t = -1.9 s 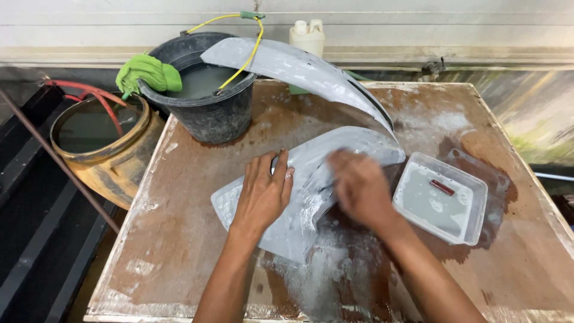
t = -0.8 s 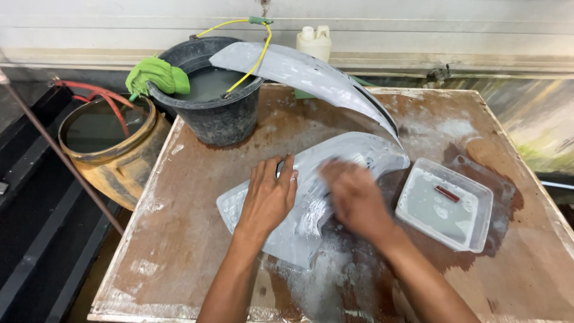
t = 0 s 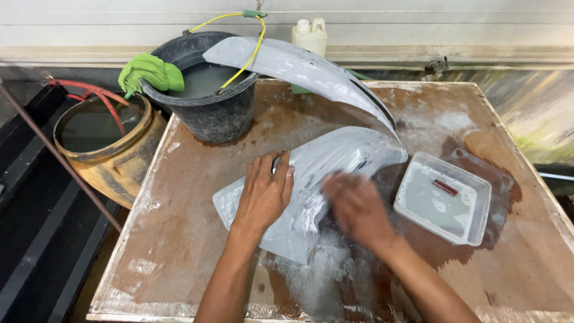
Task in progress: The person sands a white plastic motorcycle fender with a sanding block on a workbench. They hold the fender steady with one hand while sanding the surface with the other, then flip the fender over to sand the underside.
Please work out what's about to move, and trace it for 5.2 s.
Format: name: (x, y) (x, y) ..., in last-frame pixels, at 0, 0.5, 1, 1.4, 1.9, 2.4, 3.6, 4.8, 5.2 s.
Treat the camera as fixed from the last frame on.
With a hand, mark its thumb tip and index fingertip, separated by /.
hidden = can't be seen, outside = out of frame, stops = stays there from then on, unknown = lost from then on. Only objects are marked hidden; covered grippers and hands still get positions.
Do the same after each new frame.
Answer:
right hand: (334, 195)/(323, 184) (356, 177)/(346, 161) (363, 166)/(355, 150) (360, 162)/(349, 148) (344, 173)/(334, 159) (313, 209)/(298, 199) (320, 180)/(307, 170) (338, 193)/(328, 178) (348, 189)/(336, 173)

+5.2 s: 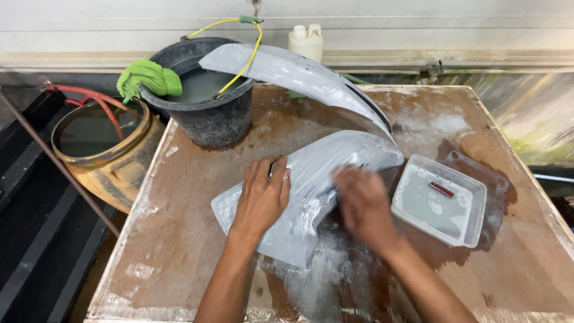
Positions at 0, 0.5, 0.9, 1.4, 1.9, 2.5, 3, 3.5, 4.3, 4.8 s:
white-grey plastic motorcycle fender: (309, 173) (311, 173) (313, 173) (319, 170) (324, 171) (318, 175) (308, 177) (307, 181) (286, 187) (316, 228)
folded dark red sandpaper: hidden hidden (378, 187) (381, 186) (413, 196) (385, 183) (348, 166) (377, 133) (368, 155) (418, 230)
left hand: (287, 173)/(286, 157) (290, 175)/(284, 157) (294, 186)/(276, 154) (340, 204)/(313, 138) (332, 208)/(321, 138) (306, 214)/(319, 147) (274, 216)/(303, 155) (268, 218)/(299, 152) (233, 215)/(277, 150) (251, 224)/(316, 197)
right hand: (343, 192)/(331, 177) (333, 206)/(320, 194) (376, 191)/(375, 174) (370, 191)/(373, 171) (417, 202)/(416, 197) (364, 184)/(354, 174) (354, 176)/(344, 168) (376, 128)/(374, 129) (353, 160)/(361, 148) (400, 234)/(410, 226)

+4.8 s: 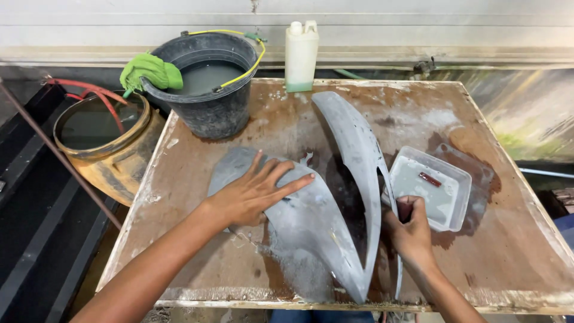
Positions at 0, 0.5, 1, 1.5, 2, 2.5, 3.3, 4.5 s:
white-grey plastic motorcycle fender: (309, 206) (307, 183) (297, 184) (301, 185) (322, 176) (316, 174) stops
folded dark red sandpaper: (404, 209) (400, 202) (408, 215) (405, 189) (413, 176) (421, 164) (332, 157) (328, 180)
clear square plastic tub: (428, 188) (428, 188) (430, 188) (434, 171) (434, 163) stops
left hand: (249, 203)/(310, 176) (263, 172)/(283, 137) (258, 166)/(270, 144) (263, 166)/(277, 147) (285, 157)/(299, 137) (296, 163)/(271, 139) (309, 146)/(297, 128) (320, 144)/(324, 140)
right hand: (388, 213)/(397, 206) (377, 198)/(395, 195) (398, 223)/(406, 199) (407, 190)/(410, 188) (408, 173)/(403, 158) (425, 165)/(421, 157) (341, 167)/(332, 160) (312, 219)/(325, 184)

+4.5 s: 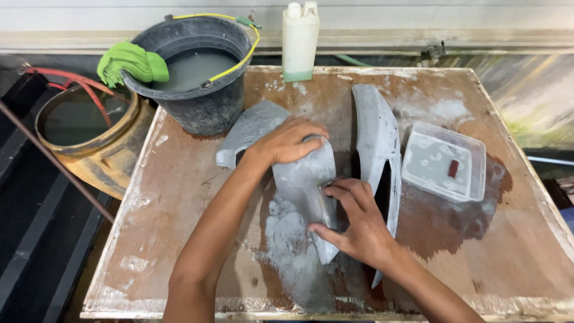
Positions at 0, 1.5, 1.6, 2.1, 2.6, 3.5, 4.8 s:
white-grey plastic motorcycle fender: (310, 177) (318, 186) (321, 187) (314, 192) (290, 181) (300, 168) (302, 173)
folded dark red sandpaper: (327, 187) hidden hidden hidden hidden (371, 174) (354, 185)
left hand: (319, 144)/(325, 139) (335, 151)/(324, 147) (336, 150)/(324, 147) (319, 162)/(306, 153) (313, 189)/(286, 156) (326, 191)/(297, 144) (322, 197)/(316, 139)
right hand: (309, 230)/(325, 191) (347, 163)/(378, 131) (345, 161)/(377, 130) (339, 146)/(372, 87) (307, 130)/(301, 73) (363, 181)/(363, 165) (355, 191)/(352, 175)

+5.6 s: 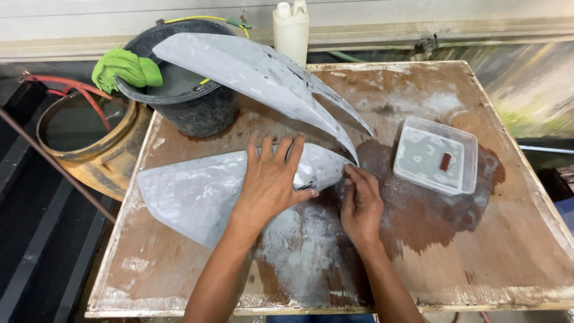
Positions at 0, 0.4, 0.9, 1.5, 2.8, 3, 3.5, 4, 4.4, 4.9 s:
folded dark red sandpaper: (347, 173) (349, 174) (348, 175) (329, 173) (337, 170) (317, 175) (319, 173) (331, 171) (331, 170) (317, 173)
right hand: (349, 181)/(345, 168) (351, 182)/(347, 168) (349, 186)/(346, 171) (327, 184)/(326, 171) (343, 185)/(334, 171) (323, 190)/(313, 179) (326, 185)/(316, 176) (338, 186)/(328, 175) (335, 184)/(326, 174) (317, 186)/(313, 175)

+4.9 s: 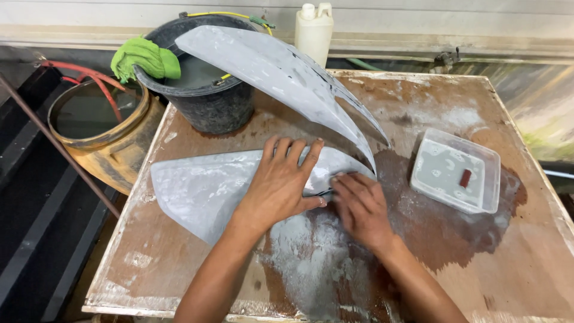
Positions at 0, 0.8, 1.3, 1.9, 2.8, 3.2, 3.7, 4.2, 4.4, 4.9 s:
folded dark red sandpaper: (337, 179) (334, 177) (337, 179) (347, 175) (356, 173) (345, 178) (349, 174) (356, 174) (338, 179) (351, 179)
right hand: (336, 193)/(333, 181) (339, 188)/(328, 180) (342, 192)/(331, 182) (349, 190)/(340, 178) (353, 187)/(354, 179) (346, 194)/(338, 187) (352, 193)/(341, 182) (359, 192)/(347, 180) (342, 196)/(327, 185) (356, 196)/(344, 187)

